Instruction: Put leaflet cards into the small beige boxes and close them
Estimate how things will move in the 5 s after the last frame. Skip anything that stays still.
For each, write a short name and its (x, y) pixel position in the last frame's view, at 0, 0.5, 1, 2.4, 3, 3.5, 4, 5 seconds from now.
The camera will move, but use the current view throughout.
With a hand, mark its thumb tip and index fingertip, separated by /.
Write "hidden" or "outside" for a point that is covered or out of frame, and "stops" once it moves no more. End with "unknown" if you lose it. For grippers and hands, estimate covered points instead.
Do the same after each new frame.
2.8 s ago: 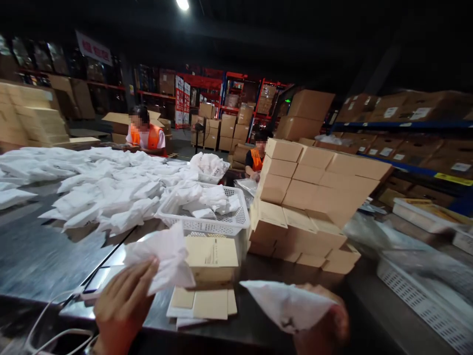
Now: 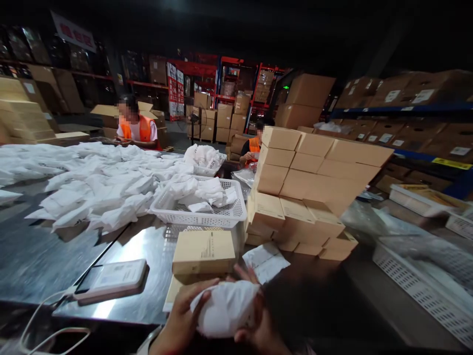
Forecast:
white pouch with black lettering: (225, 308) (269, 281) hidden (199, 264) hidden hidden hidden hidden
small beige box: (205, 251) (197, 253) (166, 281) (175, 278) (176, 271) (183, 299) (180, 348) outside
left hand: (208, 288)/(215, 279) (232, 256)/(230, 250) (199, 253)/(208, 246) (194, 294)/(159, 281) (197, 294)/(191, 264) (190, 284)/(197, 266) (225, 334)/(236, 297) (216, 338)/(220, 271)

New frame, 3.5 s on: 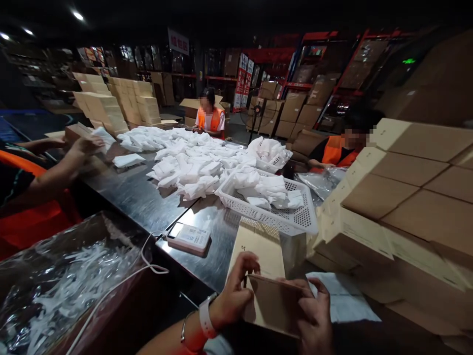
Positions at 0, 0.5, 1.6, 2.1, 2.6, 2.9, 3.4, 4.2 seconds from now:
small beige box: (273, 304) outside outside (287, 347) (289, 288) (283, 275) (281, 283) (279, 299)
left hand: (258, 281)/(263, 265) outside/(311, 326) outside/(296, 287) (263, 334)/(278, 287) (264, 270)/(284, 258) (269, 255)/(281, 255) (262, 291)/(271, 263) (277, 295)/(289, 289)
right hand: (292, 302)/(307, 277) (323, 348)/(297, 321) (294, 326)/(293, 314) unknown

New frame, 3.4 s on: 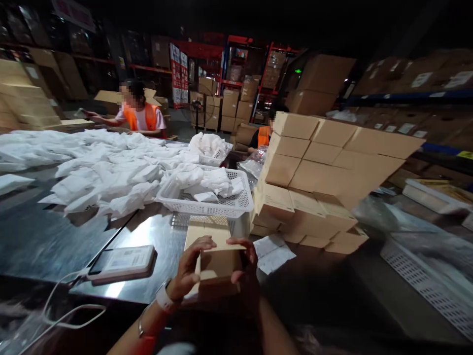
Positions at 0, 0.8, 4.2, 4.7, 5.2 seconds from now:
small beige box: (220, 264) (221, 279) (244, 317) (227, 320) (236, 322)
left hand: (202, 281)/(211, 250) (220, 276)/(229, 266) (232, 329)/(231, 334) (211, 287)/(219, 271) (217, 319)/(223, 274)
right hand: (239, 285)/(236, 244) (228, 296)/(221, 267) (258, 299)/(270, 279) (247, 282)/(240, 268) (237, 285)/(224, 275)

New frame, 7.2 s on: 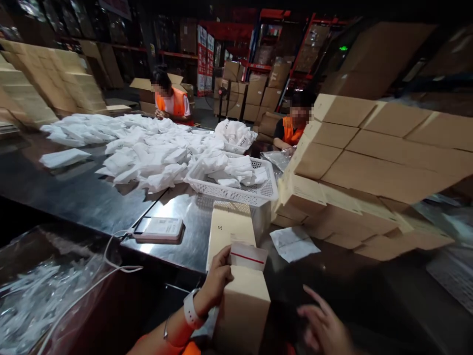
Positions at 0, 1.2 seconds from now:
small beige box: (244, 301) (236, 317)
left hand: (229, 277)/(241, 251) (234, 304)/(239, 301)
right hand: (301, 303)/(302, 290) (243, 316)/(236, 291)

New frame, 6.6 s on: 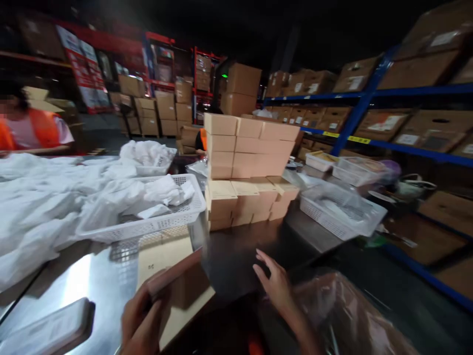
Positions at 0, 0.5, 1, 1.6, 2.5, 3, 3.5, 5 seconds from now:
small beige box: hidden (164, 279) (161, 284) (164, 284) (170, 288) (174, 282) (202, 188) (226, 190)
small beige box: (163, 254) (163, 254) (163, 254) (163, 254) (163, 254) (163, 254) (163, 254) (170, 276)
right hand: (255, 268)/(255, 256) (180, 258)/(179, 234) (180, 299)/(172, 266) (185, 262)/(177, 259) (180, 298)/(177, 291) (170, 299)/(181, 284) (213, 193)/(217, 183) (233, 196)/(240, 180)

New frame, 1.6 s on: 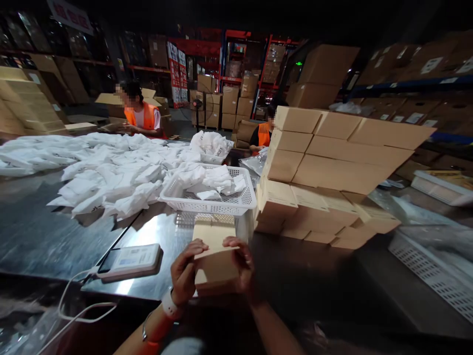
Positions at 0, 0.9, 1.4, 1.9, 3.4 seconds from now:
small beige box: (216, 268) (220, 275) (222, 270) (264, 189) (286, 197)
small beige box: (214, 232) (214, 232) (214, 232) (214, 232) (218, 262)
left hand: (194, 262)/(202, 253) (216, 284)/(222, 275) (207, 276)/(218, 265) unknown
right hand: (235, 256)/(226, 249) (226, 289)/(222, 279) (219, 285)/(226, 275) (275, 197)/(281, 187) (294, 206)/(307, 189)

